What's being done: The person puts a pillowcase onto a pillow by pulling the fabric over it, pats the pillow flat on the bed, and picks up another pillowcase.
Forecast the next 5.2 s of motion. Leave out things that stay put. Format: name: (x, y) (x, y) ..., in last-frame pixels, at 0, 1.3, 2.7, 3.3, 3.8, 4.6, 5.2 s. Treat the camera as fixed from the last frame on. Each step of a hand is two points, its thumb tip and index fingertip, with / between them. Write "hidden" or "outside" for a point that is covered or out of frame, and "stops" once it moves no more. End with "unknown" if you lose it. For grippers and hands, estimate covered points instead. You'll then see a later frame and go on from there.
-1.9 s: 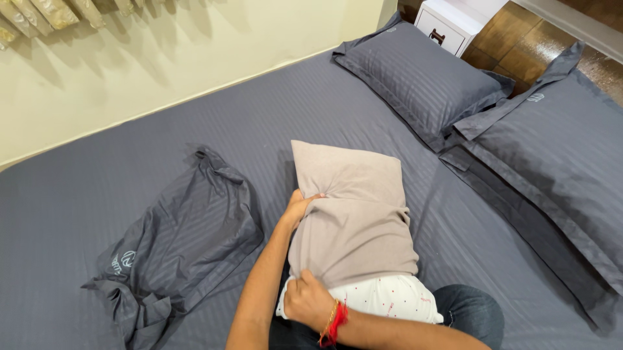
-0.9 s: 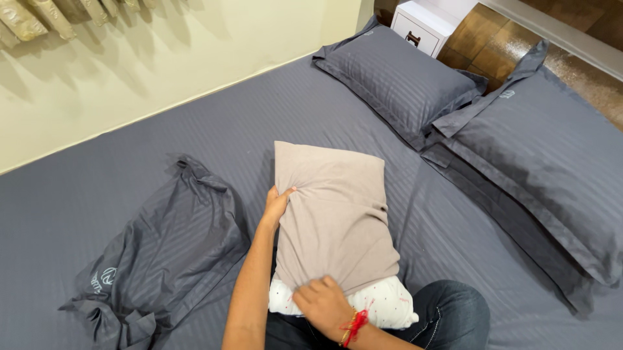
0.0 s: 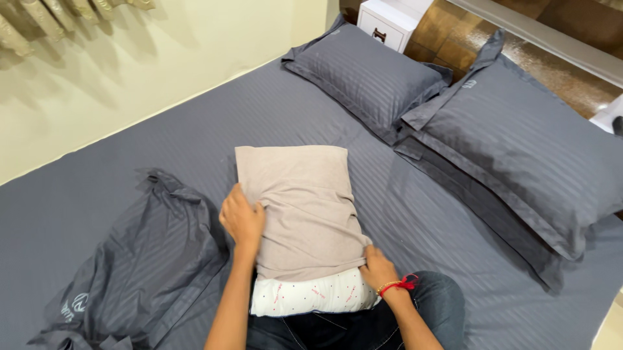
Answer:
pillow in beige pillowcase: (304, 226) (303, 185) (295, 220) (294, 237) (306, 212) (321, 161) (323, 163)
left hand: (259, 202)/(238, 184) (327, 201)/(329, 196) (235, 251)/(237, 236) (206, 290)/(207, 284) (278, 215)/(258, 180) (269, 213)/(262, 213) (309, 218)/(312, 205)
right hand: (362, 263)/(367, 253) (377, 206)/(384, 192) (353, 259)/(354, 250) (353, 230)/(362, 225) (351, 209)/(363, 186) (375, 227)/(381, 234) (361, 213)/(369, 213)

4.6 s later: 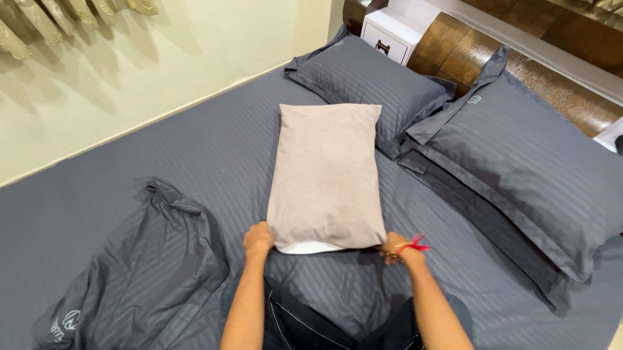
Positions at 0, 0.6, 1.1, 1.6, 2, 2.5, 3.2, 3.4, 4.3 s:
left hand: (272, 229)/(264, 228) (313, 237)/(316, 224) (315, 242)/(312, 240) (332, 215)/(325, 183) (332, 212)/(324, 182) (333, 213)/(324, 185) (332, 247)/(342, 232) (347, 254)/(346, 245) (387, 237)/(383, 237)
right hand: (380, 246)/(386, 253) (367, 233)/(375, 233) (376, 243)/(380, 246) (335, 216)/(343, 191) (333, 213)/(339, 188) (335, 214)/(341, 191) (390, 247)/(393, 250) (393, 243)/(395, 245) (391, 223)/(393, 234)

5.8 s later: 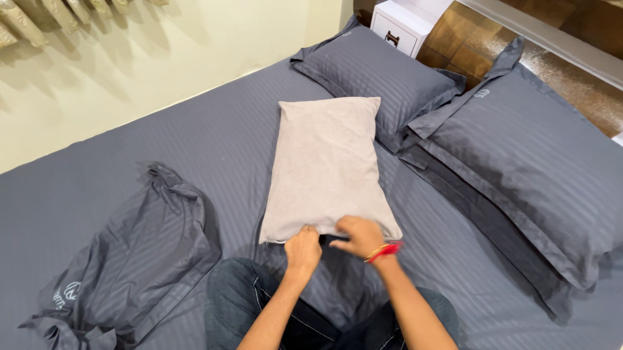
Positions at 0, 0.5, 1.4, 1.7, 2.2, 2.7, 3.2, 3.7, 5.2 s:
pillow in beige pillowcase: (328, 169) (329, 168) (325, 171) (284, 173) (287, 172) (283, 154) (298, 201) (310, 195) (309, 191)
left hand: (311, 239)/(311, 236) (271, 241)/(272, 242) (282, 222)/(280, 210) (211, 183)/(187, 178) (254, 191)/(242, 206) (263, 170)/(253, 149) (208, 172)/(217, 176) (233, 163)/(219, 162) (223, 189)/(227, 197)
right hand: (334, 239)/(341, 226) (340, 233)/(344, 231) (360, 201)/(377, 204) (318, 241)/(314, 238) (348, 204)/(353, 199) (396, 179)/(391, 180) (387, 188)/(383, 195) (409, 187)/(413, 186) (389, 185)/(393, 190)

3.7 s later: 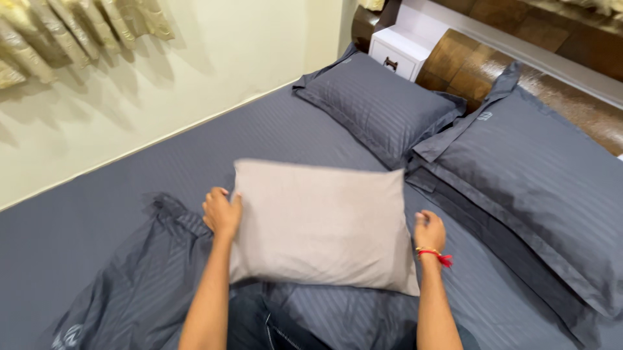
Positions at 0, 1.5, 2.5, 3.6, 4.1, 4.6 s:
pillow in beige pillowcase: (319, 226) (317, 219) (274, 225) (296, 312) stops
dark grey striped pillowcase: (141, 282) (141, 282) (141, 282) (137, 302) (134, 316) (150, 274)
left hand: (239, 195)/(225, 195) (228, 220)/(233, 228) (210, 253)/(223, 247) outside outside outside
right hand: (420, 213)/(424, 211) (398, 210)/(403, 214) (355, 231)/(350, 246) (227, 306)/(219, 279) (174, 299)/(172, 289) (276, 172)/(266, 162)

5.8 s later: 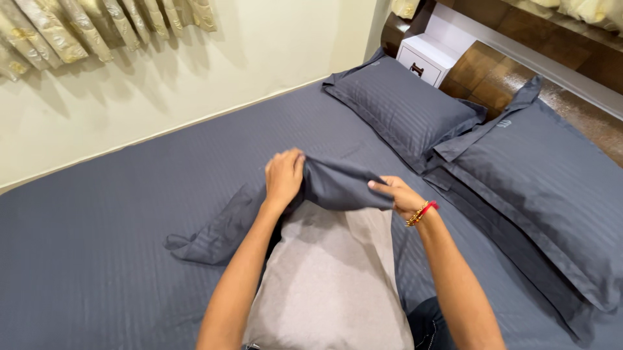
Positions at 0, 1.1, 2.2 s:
dark grey striped pillowcase: (292, 196) (301, 214) (281, 217)
left hand: (304, 156)/(302, 155) (291, 224)/(289, 218) (314, 216)/(313, 204)
right hand: (371, 184)/(367, 190) (400, 176)/(398, 175) (335, 212)/(324, 206)

